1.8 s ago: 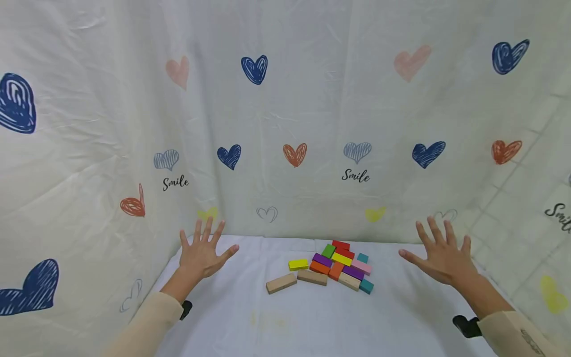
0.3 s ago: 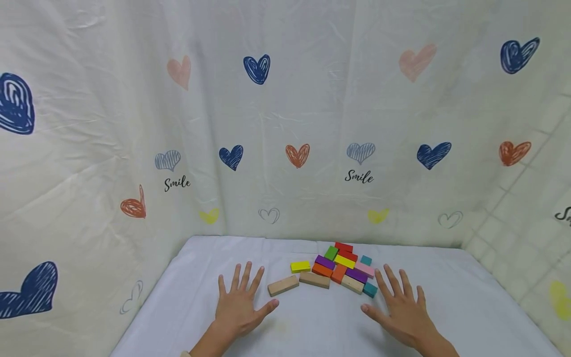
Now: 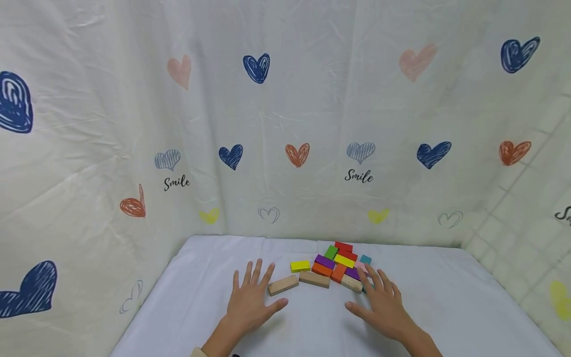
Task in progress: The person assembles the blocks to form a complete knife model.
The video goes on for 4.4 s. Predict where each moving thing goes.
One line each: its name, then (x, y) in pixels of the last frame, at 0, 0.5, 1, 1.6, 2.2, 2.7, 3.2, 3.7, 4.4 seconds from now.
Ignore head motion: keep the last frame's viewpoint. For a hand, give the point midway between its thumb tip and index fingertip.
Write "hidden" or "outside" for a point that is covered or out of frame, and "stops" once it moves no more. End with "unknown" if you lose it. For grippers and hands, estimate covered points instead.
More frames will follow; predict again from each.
right hand: (359, 287) (340, 283) (335, 283) (332, 282) (330, 283) (330, 285) (333, 294) stops

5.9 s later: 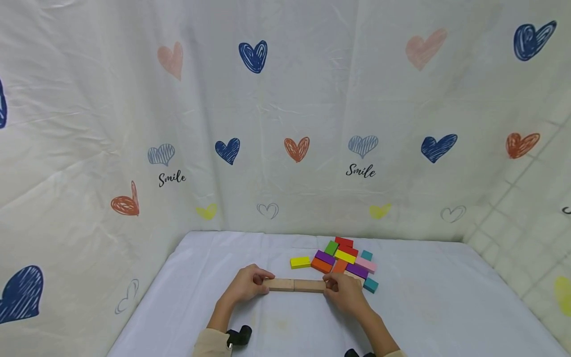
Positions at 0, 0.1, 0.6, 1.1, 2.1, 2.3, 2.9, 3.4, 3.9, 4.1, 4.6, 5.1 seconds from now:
short pale wooden block: (354, 277) (354, 277) (354, 277) (354, 277) (354, 277) (353, 280) (358, 273) (351, 282) (349, 293) (349, 292) (345, 287) (340, 287)
right hand: (330, 288) (330, 288) (330, 288) (330, 288) (367, 283) (367, 284) (370, 276) (363, 285) (361, 294) (361, 293) (356, 290) (352, 289)

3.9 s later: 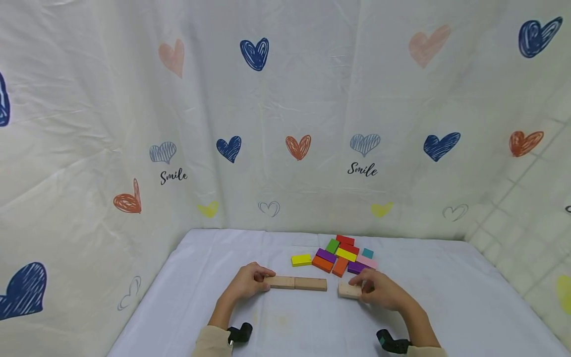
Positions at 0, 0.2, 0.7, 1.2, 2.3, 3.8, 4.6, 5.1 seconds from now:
short pale wooden block: (350, 292) (350, 290) (346, 286) (341, 286) stops
right hand: (362, 292) (362, 292) (357, 288) (353, 287) (351, 288) (373, 268) (363, 271) (363, 269)

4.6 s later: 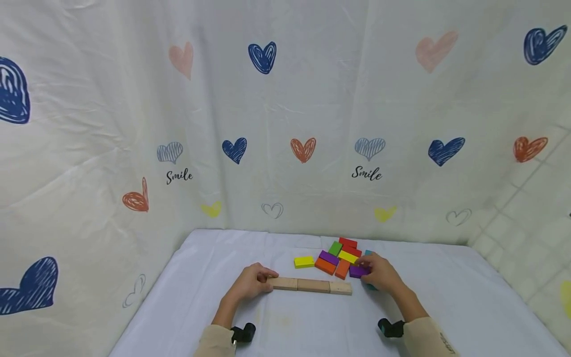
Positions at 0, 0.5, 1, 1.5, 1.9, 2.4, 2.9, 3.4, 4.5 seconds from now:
purple block: (360, 272) (360, 269) (371, 276) (375, 298) (372, 298) (368, 293) (364, 290) stops
right hand: (366, 274) (366, 272) (376, 280) (380, 301) (377, 302) (375, 295) (374, 291) stops

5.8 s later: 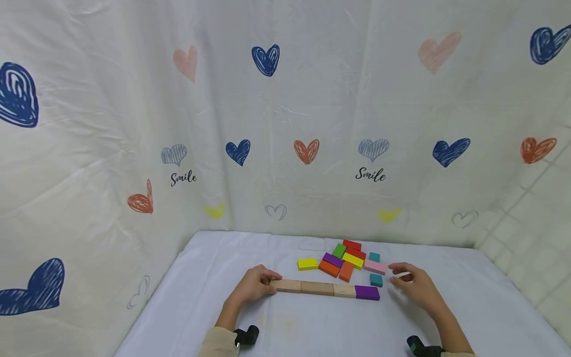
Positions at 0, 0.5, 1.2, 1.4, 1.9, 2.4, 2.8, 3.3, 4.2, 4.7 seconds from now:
pink block: (375, 267) (375, 267) (375, 267) (377, 267) (392, 268) (401, 288) (401, 295) (396, 295) (392, 295) (392, 295)
right hand: (398, 273) (393, 268) (387, 269) (389, 269) (405, 270) (414, 288) (413, 296) (408, 298) (402, 297) (402, 296)

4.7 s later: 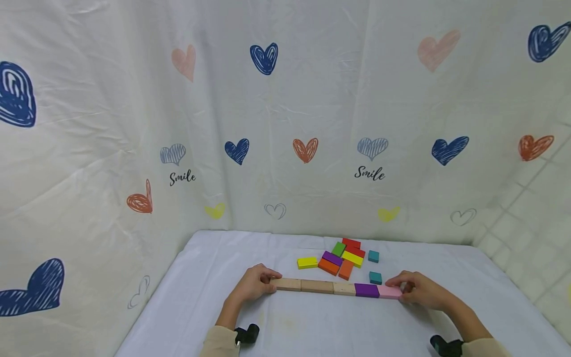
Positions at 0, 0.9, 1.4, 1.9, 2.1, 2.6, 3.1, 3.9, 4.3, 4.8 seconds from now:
orange block: (345, 270) (345, 270) (345, 270) (343, 271) (343, 272) (342, 274) (344, 268) (340, 286) (332, 294) (326, 297)
right hand: (401, 294) (368, 268) (355, 268) (352, 272) (352, 273) (352, 274) (356, 270) (353, 289) (344, 297) (339, 302)

